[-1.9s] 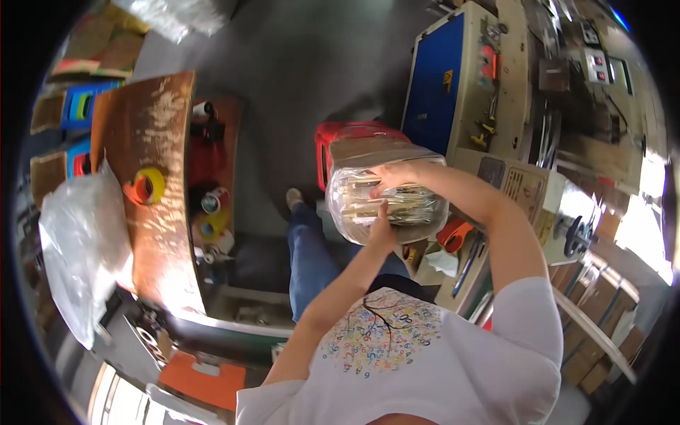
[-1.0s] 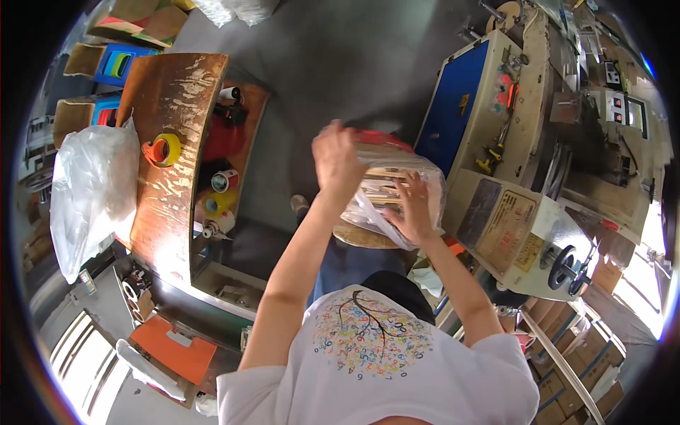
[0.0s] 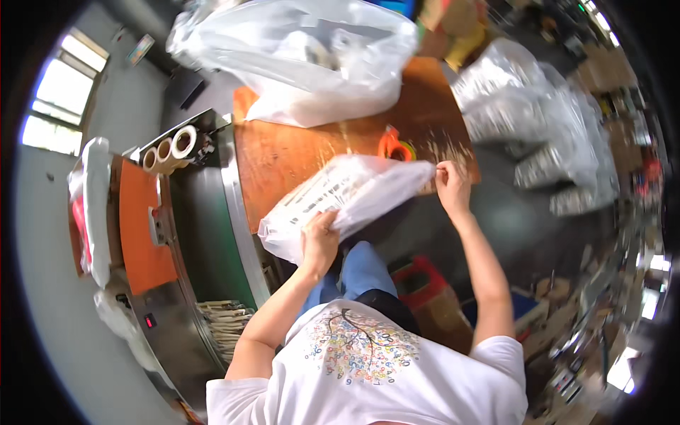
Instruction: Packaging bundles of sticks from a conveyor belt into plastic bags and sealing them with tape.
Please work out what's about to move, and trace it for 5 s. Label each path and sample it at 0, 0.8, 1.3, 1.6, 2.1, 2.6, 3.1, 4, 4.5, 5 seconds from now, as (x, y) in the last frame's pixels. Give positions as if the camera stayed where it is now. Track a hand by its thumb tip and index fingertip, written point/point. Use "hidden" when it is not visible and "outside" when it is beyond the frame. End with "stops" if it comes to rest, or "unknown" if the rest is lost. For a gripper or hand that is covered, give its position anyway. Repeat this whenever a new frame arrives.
clear plastic bag filled with chopstick packets: (338, 202) (286, 194) (277, 181) (284, 168) (278, 163) (272, 146) (272, 161) (239, 178) (240, 184) (327, 26)
orange tape dispenser with yellow roll: (396, 148) (275, 161) (314, 142) (391, 155) (407, 156) (395, 156) (381, 157) stops
large translucent plastic sack: (308, 58) (308, 58) (308, 58) (308, 58) (308, 58) (308, 58) (308, 58) (308, 58) (308, 58) (273, 62)
left hand: (331, 228)/(337, 215) (313, 167)/(324, 163) (309, 171)/(318, 165) (313, 172)/(321, 167) (305, 182)/(310, 188) (290, 197)/(259, 186) (305, 216)/(267, 188) (210, 139)/(230, 140) (217, 157)/(228, 152) (235, 70)/(238, 75)
right hand: (434, 174)/(441, 172) (265, 156)/(279, 159) (321, 144)/(328, 141) (390, 161)/(399, 155) (408, 178)/(416, 167) (337, 191)/(323, 184) unknown

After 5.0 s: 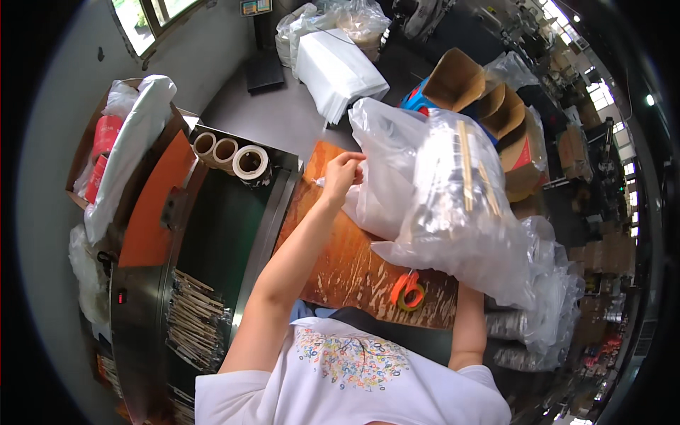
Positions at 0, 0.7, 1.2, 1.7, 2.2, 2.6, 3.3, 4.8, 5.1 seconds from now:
clear plastic bag filled with chopstick packets: (459, 197) (431, 211) (351, 158) (337, 173) (306, 163) (306, 163) hidden hidden hidden
large translucent plastic sack: (388, 165) (417, 195) (399, 170) (399, 179) (388, 192) (396, 188) (414, 163) stops
clear plastic liner bag: hidden hidden hidden hidden hidden hidden (119, 171) (299, 410) outside
left hand: (364, 163)/(356, 156) (389, 211)/(382, 188) (371, 153)/(379, 162) (387, 170)/(381, 180) (324, 170)/(334, 174) (320, 144)/(331, 142) (194, 208)/(196, 201) (342, 411)/(341, 411) (409, 416)/(409, 406)
right hand: (448, 236)/(441, 228) (438, 211)/(428, 205) (377, 171)/(373, 164) (348, 166)/(333, 170) (366, 192)/(365, 184) (392, 214)/(393, 203) (122, 160)/(119, 150) (254, 361)/(250, 357) (332, 412)/(330, 407)

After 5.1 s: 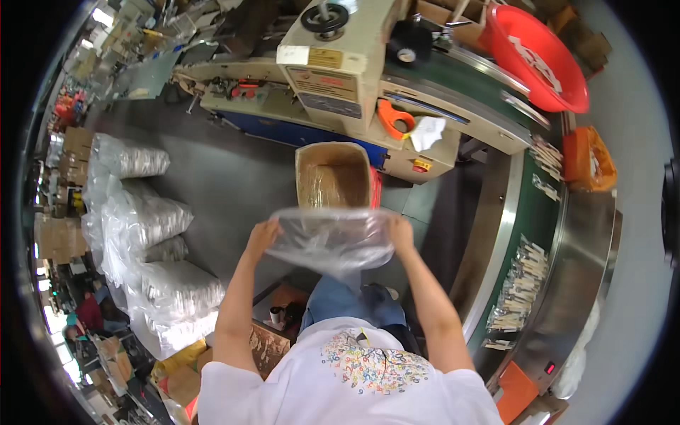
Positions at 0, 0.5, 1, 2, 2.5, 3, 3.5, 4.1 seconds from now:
clear plastic liner bag: (331, 240) (341, 180) (345, 186) (342, 170) stops
bundle of wrapped chopstick packets: (518, 292) (518, 292) (518, 292) (518, 292) (514, 301) (521, 284) (513, 293) (525, 279)
left hand: (277, 217)/(279, 233) (306, 191)/(311, 202) (312, 241)/(310, 238) (473, 279)/(468, 277) (513, 280)/(530, 262) (529, 252)/(536, 231) (525, 281)/(514, 271) (537, 279)/(532, 257)
right hand: (385, 221)/(386, 223) (393, 206)/(394, 216) (368, 229)/(372, 233) (432, 414)/(419, 415) (454, 398)/(447, 402) (516, 312)/(510, 318) (516, 323)/(507, 305) (532, 293)/(522, 283)

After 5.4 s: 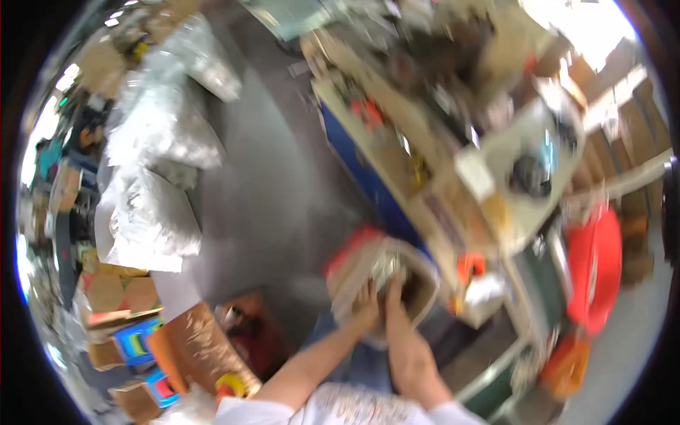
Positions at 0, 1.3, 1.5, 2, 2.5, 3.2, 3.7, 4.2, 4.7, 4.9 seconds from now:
clear plastic cutlery wrappers: hidden (573, 262) (573, 262) (566, 260) (570, 254) (575, 266) (594, 268) (587, 294) (589, 307) (592, 298)
bunch of bare wooden chopsticks: hidden hidden hidden hidden hidden hidden hidden hidden (558, 294) (563, 281)
left hand: (371, 304)/(357, 282) (525, 308)/(528, 304) (560, 301)/(562, 299) (559, 252)/(560, 243) (567, 258)/(563, 252) (578, 270)/(573, 277) (585, 267)/(585, 272) (590, 303)/(587, 296) (584, 268)/(576, 278) (577, 262)/(567, 269)
right hand: (385, 277)/(384, 276) (491, 367)/(488, 366) (536, 345)/(533, 343) (569, 275)/(564, 278) (576, 268)/(570, 268) (582, 263)/(581, 266) (594, 264)/(594, 266) (588, 288)/(582, 294) (590, 304)/(587, 299) (593, 296)/(591, 293)

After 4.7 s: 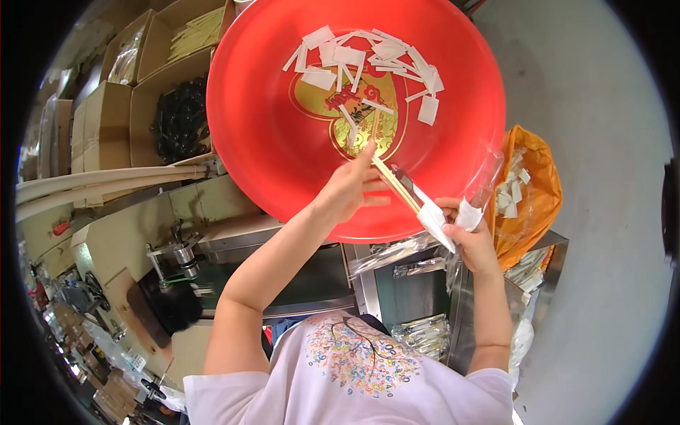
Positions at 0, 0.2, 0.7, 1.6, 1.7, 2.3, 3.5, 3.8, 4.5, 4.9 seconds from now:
clear plastic cutlery wrappers: (457, 218) (451, 193) (502, 173) (511, 186) (511, 186) hidden hidden hidden hidden hidden
dark plastic spoon: (405, 181) (408, 162) (414, 103) (261, 39) (238, 70) hidden hidden hidden hidden hidden
bunch of bare wooden chopsticks: (397, 185) (391, 152) (401, 109) (401, 109) (401, 109) (411, 122) (545, 244) (567, 245) (546, 201) (364, 117)
clear cutlery packet with napkin: hidden hidden hidden hidden hidden hidden (536, 215) (534, 225) (522, 197) (502, 182)
left hand: (374, 151)/(385, 165) (356, 141)/(364, 150) (367, 129)/(364, 125) (260, 73)/(258, 75) (234, 99)/(237, 102) (197, 125)/(201, 122) (508, 236)/(501, 220) (496, 240)/(498, 236) (389, 157)/(391, 158) (182, 111)/(156, 110)
right hand: (445, 228)/(441, 202) (447, 197)/(442, 182) (522, 178)/(520, 164) (369, 131)/(377, 134) (368, 133)/(373, 135) (397, 122)/(401, 124) (527, 227)/(524, 231) (561, 223)/(552, 220) (531, 187)/(535, 182) (370, 113)/(354, 97)

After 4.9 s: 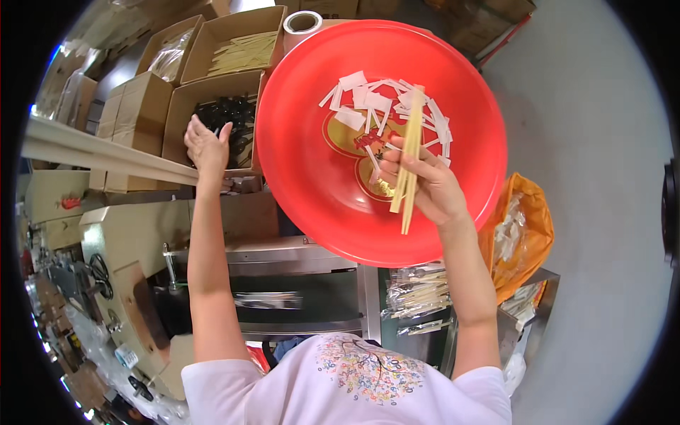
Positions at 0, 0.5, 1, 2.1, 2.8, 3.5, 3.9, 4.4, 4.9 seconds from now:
bundle of wrapped chopstick packets: hidden hidden hidden (374, 369) (363, 371) (377, 372) (386, 381) (378, 384) (236, 388)
bunch of bare wooden chopsticks: (409, 159) (370, 149) (453, 172) hidden hidden hidden hidden hidden hidden
single wrapped chopstick packet: hidden hidden hidden (521, 367) (512, 299) (417, 362) hidden hidden hidden
left hand: (227, 122)/(202, 113) (369, 190)/(372, 195) (245, 68)/(251, 74) (480, 385)/(484, 384) (512, 305)/(510, 294) (407, 371)/(418, 358) (408, 414)/(408, 393) (388, 406)/(385, 387) (236, 404)/(239, 392)
right hand: (410, 157)/(396, 141) (380, 136)/(370, 126) (468, 170)/(463, 167) (400, 415)/(394, 419) (396, 403)/(394, 413) (403, 403)/(407, 410) (407, 407)/(401, 399) (394, 399)/(389, 388) (230, 401)/(225, 383)

